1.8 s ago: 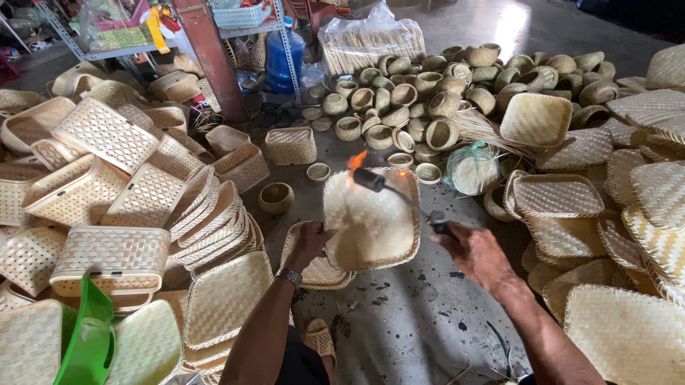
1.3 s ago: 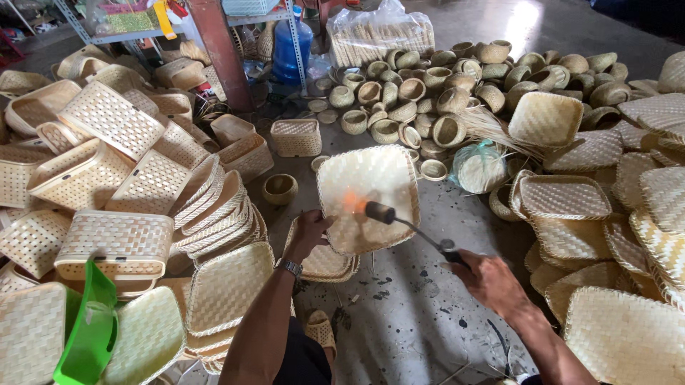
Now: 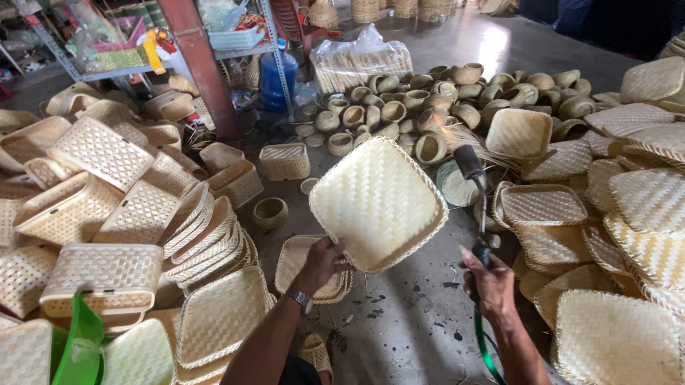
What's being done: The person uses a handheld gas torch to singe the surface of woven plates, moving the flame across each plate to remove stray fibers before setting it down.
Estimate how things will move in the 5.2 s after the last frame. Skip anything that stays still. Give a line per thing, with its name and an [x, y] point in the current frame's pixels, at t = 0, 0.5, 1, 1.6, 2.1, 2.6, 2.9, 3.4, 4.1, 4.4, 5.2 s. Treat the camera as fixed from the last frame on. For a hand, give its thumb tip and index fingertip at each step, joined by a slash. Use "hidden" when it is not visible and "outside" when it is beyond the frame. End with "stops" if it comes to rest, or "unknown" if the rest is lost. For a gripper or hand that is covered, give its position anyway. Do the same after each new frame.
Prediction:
handheld gas torch: [482, 209] [508, 186] [436, 207] [406, 251] [413, 257] [423, 253] [426, 244] [436, 229] [456, 236] [462, 243] [429, 250]
square woven bamboo plate: [378, 204] [423, 240] [415, 302] [347, 213] [321, 201] [330, 210] [336, 213] [344, 225] [352, 252] [360, 308] [355, 249]
left hand: [344, 240]/[348, 241] [389, 284]/[383, 289] [380, 250]/[381, 241] [305, 221]/[313, 227] [282, 217]/[287, 219] [288, 219]/[286, 221] [290, 217]/[288, 220] [298, 220]/[296, 222] [318, 238]/[316, 222] [348, 296]/[346, 288] [337, 235]/[338, 235]
right hand: [467, 254]/[467, 260] [481, 241]/[484, 242] [457, 268]/[455, 252] [438, 297]/[439, 293] [440, 295]/[443, 290] [448, 287]/[453, 284] [453, 284]/[457, 284] [462, 268]/[464, 261] [503, 286]/[487, 273] [496, 289]/[493, 279] [471, 286]/[459, 281]

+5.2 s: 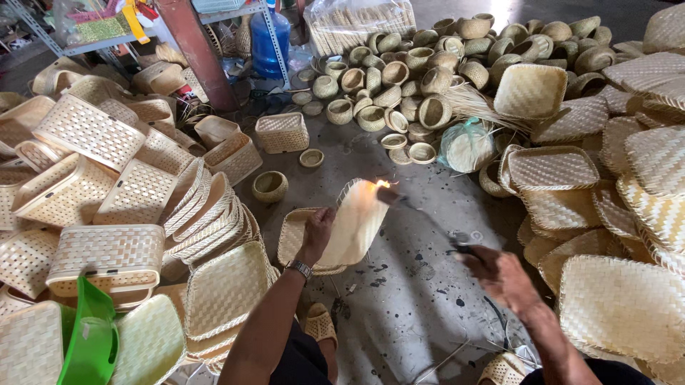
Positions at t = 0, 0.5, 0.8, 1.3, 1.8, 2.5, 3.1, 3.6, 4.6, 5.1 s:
handheld gas torch: [430, 221] [444, 212] [424, 204] [405, 202] [387, 218] [398, 235] [427, 149] [446, 170] [415, 211] [437, 214]
square woven bamboo plate: [354, 222] [353, 212] [353, 210] [357, 202] [337, 186] [314, 172] [331, 186] [325, 180] [318, 173] [313, 174]
left hand: [335, 209]/[336, 209] [318, 206]/[323, 209] [311, 205]/[317, 206] [314, 203]/[319, 198] [301, 199]/[300, 193] [270, 194]/[274, 183] [276, 199]/[278, 186] [267, 198]/[271, 187] [262, 195]/[266, 183] [259, 197]/[260, 183]
right hand: [473, 256]/[461, 251] [474, 246]/[466, 247] [471, 243]/[459, 239] [443, 247]/[432, 240] [431, 260]/[420, 252] [443, 267]/[436, 258] [487, 186]/[468, 183] [508, 213]/[495, 201] [462, 252]/[453, 249] [494, 258]/[478, 246]

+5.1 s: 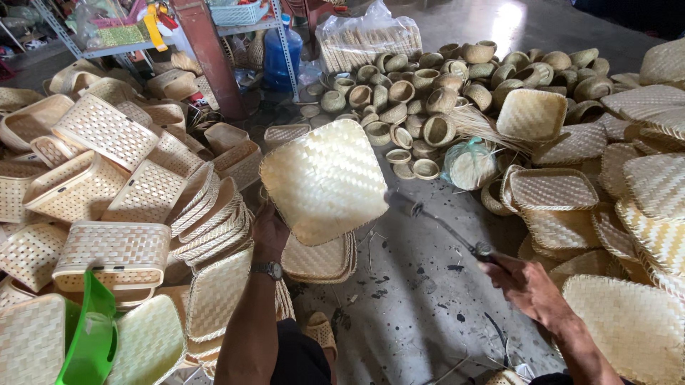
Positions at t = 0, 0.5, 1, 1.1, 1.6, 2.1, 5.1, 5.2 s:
handheld gas torch: [444, 227] [448, 186] [425, 198] [409, 211] [495, 206] [635, 192] hidden hidden
square woven bamboo plate: [324, 182] [345, 202] [353, 205] [361, 209] [384, 312] outside hidden hidden
left hand: [270, 201]/[272, 188] [291, 203]/[290, 193] [306, 202]/[310, 199] [314, 203]/[320, 201] [387, 264]/[381, 272] [573, 238]/[552, 217] [349, 216]/[352, 221] [333, 202]/[342, 205]
right hand: [499, 272]/[483, 260] [499, 227]/[479, 223] [462, 244]/[457, 238] [455, 249]/[447, 242] [525, 250]/[530, 241] [641, 267]/[630, 276] unknown

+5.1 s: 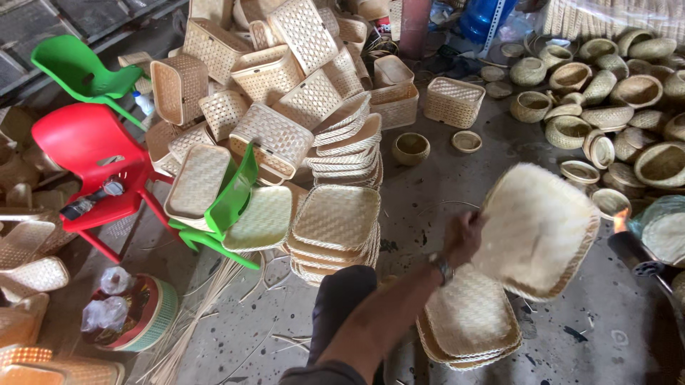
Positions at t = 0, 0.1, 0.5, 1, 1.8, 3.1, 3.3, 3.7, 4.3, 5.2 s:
handheld gas torch: hidden hidden [568, 241] [589, 234] [616, 269] [618, 240] [622, 234] [614, 285] outside outside
square woven bamboo plate: [534, 231] [536, 218] [484, 212] [492, 207] [494, 191] [495, 196] [496, 194] [497, 184] [529, 182] [531, 313]
left hand: [481, 215]/[481, 222] [473, 193]/[480, 200] [449, 191]/[447, 189] [452, 184]/[452, 178] [444, 175]/[444, 169] [446, 177]/[448, 169] [444, 176]/[446, 167] [437, 171]/[440, 169] [460, 197]/[464, 194] [493, 218]/[506, 207]

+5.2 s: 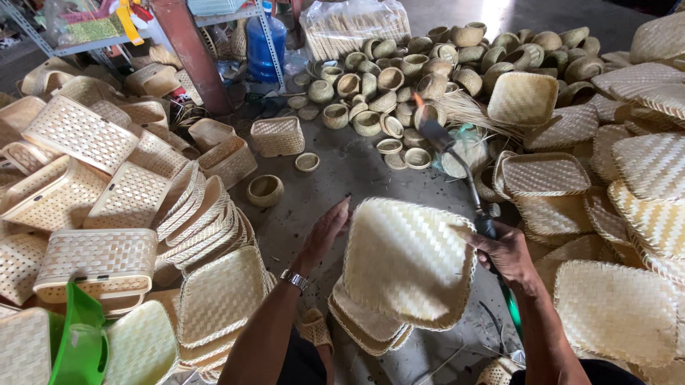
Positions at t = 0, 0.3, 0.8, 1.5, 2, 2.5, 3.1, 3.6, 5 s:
handheld gas torch: [468, 180] [438, 183] [404, 220] [393, 254] [413, 232] [430, 226] [432, 226] [422, 208] [395, 209]
square woven bamboo plate: [409, 262] [397, 275] [361, 218] [308, 186] [315, 192] [320, 197] [327, 213] [334, 225] [412, 288]
left hand: [342, 213]/[347, 199] [348, 217]/[353, 213] [303, 202]/[311, 210] [249, 203]/[256, 210] [255, 202]/[261, 214] [258, 200]/[263, 215] [269, 199]/[275, 206] [282, 201]/[286, 210] [386, 238]/[388, 257]
right hand: [469, 237]/[472, 239] [451, 238]/[452, 235] [437, 258]/[433, 250] [427, 289]/[428, 280] [441, 266]/[440, 262] [469, 259]/[457, 255] [468, 258]/[461, 256] [459, 241]/[451, 237] [422, 260]/[431, 247]

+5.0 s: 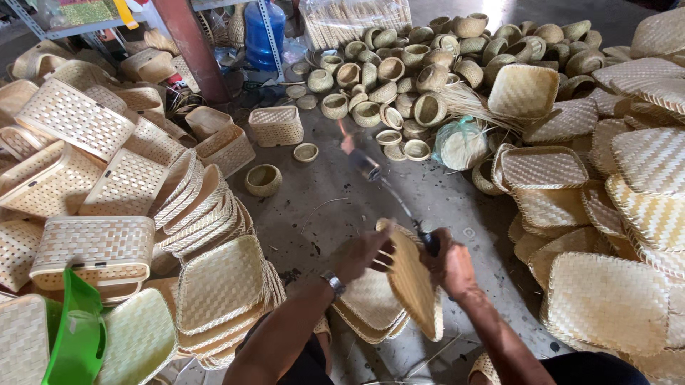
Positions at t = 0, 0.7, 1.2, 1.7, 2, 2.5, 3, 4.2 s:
handheld gas torch: [396, 199] [412, 220] [405, 209] [401, 209] [385, 218] [379, 233] [429, 215] [456, 196]
square woven bamboo plate: [412, 278] [348, 216] [352, 204] [351, 189] [344, 178] [324, 157] [323, 165] [332, 166]
left hand: [387, 228]/[388, 247] [334, 208]/[337, 205] [309, 200]/[316, 193] [306, 197]/[311, 188] [302, 196]/[302, 184] [280, 187]/[282, 176] [268, 191]/[274, 178] [270, 190]/[275, 176]
right hand: [422, 250]/[432, 238] [448, 257]/[442, 262] [440, 249]/[434, 252] [436, 252]/[429, 253] [421, 254]/[417, 251] [422, 271]/[418, 260] [477, 244]/[461, 246] [514, 228]/[482, 228]

